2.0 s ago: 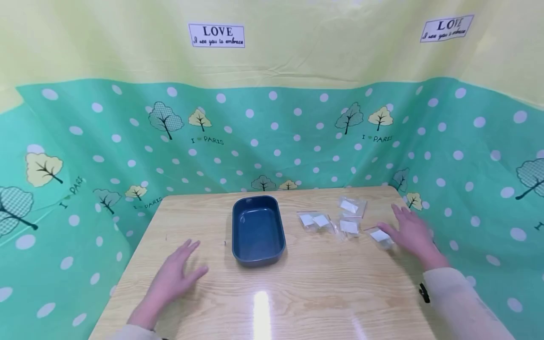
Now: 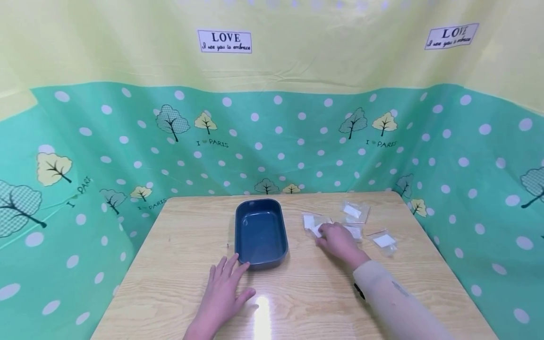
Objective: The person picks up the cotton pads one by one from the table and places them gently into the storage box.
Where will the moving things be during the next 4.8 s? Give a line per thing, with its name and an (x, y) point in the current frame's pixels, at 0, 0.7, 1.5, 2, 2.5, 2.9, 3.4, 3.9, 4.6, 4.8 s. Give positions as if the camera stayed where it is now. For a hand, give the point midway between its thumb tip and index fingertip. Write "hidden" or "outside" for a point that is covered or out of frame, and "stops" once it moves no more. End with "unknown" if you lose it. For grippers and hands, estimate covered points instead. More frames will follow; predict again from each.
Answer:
bagged white cotton pad: (320, 229) (319, 229) (319, 228) (320, 227) (321, 227) (320, 225) (318, 222) (311, 218) (287, 223) (279, 228)
right hand: (316, 238) (316, 238) (316, 238) (317, 236) (318, 228) (321, 221) (323, 218) (319, 217) (295, 223) (287, 228)

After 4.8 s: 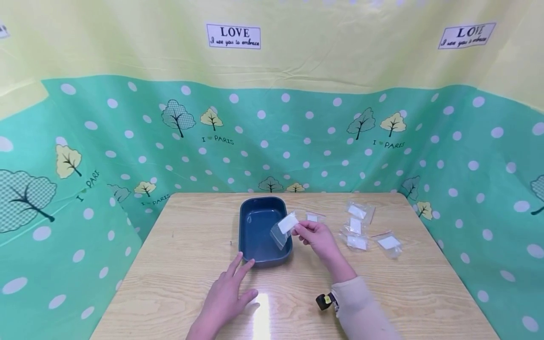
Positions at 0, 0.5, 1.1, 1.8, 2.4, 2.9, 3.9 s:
bagged white cotton pad: (285, 228) (273, 237) (272, 240) (274, 240) (273, 239) (272, 244) (269, 248)
right hand: (292, 227) (278, 237) (274, 241) (275, 240) (276, 240) (275, 247) (274, 245)

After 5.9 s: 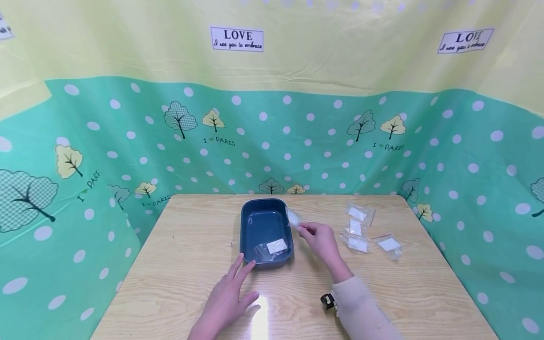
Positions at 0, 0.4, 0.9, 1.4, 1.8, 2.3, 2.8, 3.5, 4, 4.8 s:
bagged white cotton pad: (294, 219) (276, 221) (258, 231) (257, 240) (256, 248) stops
bagged white cotton pad: (358, 245) (358, 245) (358, 245) (358, 245) (358, 245) (358, 245) (358, 245) (358, 245) (356, 245) (320, 231)
right hand: (295, 228) (280, 234) (262, 244) (261, 248) (261, 250) (266, 245) (305, 234) (373, 243) (363, 252) (324, 240)

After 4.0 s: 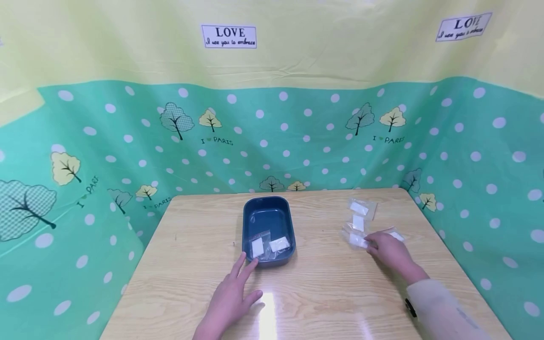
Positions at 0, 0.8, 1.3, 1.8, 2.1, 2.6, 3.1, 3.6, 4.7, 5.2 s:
bagged white cotton pad: (358, 240) (320, 227) (280, 224) (276, 235) stops
bagged white cotton pad: (358, 223) (358, 223) (358, 223) (358, 223) (358, 223) (358, 223) (358, 223) (358, 223) (354, 229) (332, 233)
right hand: (365, 247) (326, 236) (285, 235) (283, 233) (283, 234) (284, 234) (288, 232) (358, 221) (359, 238) (339, 234)

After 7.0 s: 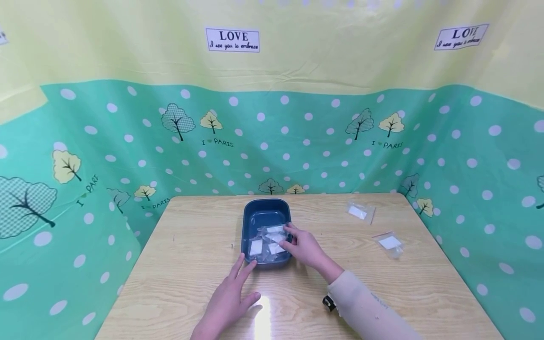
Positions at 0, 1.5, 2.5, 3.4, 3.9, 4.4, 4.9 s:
bagged white cotton pad: (390, 243) (390, 243) (390, 243) (388, 243) (387, 243) (387, 243) (378, 241)
right hand: (279, 236) (283, 240) (381, 230) (392, 248) (391, 248) (391, 247) (378, 241)

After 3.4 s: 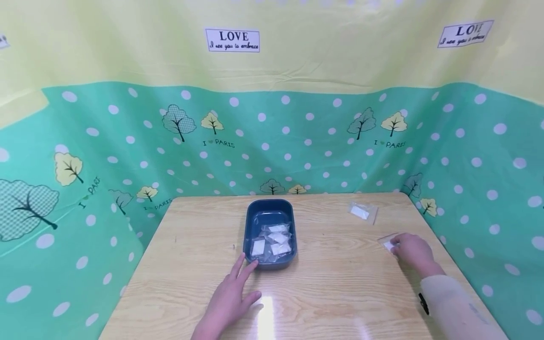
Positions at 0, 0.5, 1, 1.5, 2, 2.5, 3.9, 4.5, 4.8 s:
bagged white cotton pad: (390, 244) (389, 244) (390, 244) (381, 241) (315, 218) (268, 224) (265, 229) stops
right hand: (395, 248) (394, 248) (394, 248) (381, 241) (312, 219) (265, 225) (364, 216) (368, 221) (367, 226)

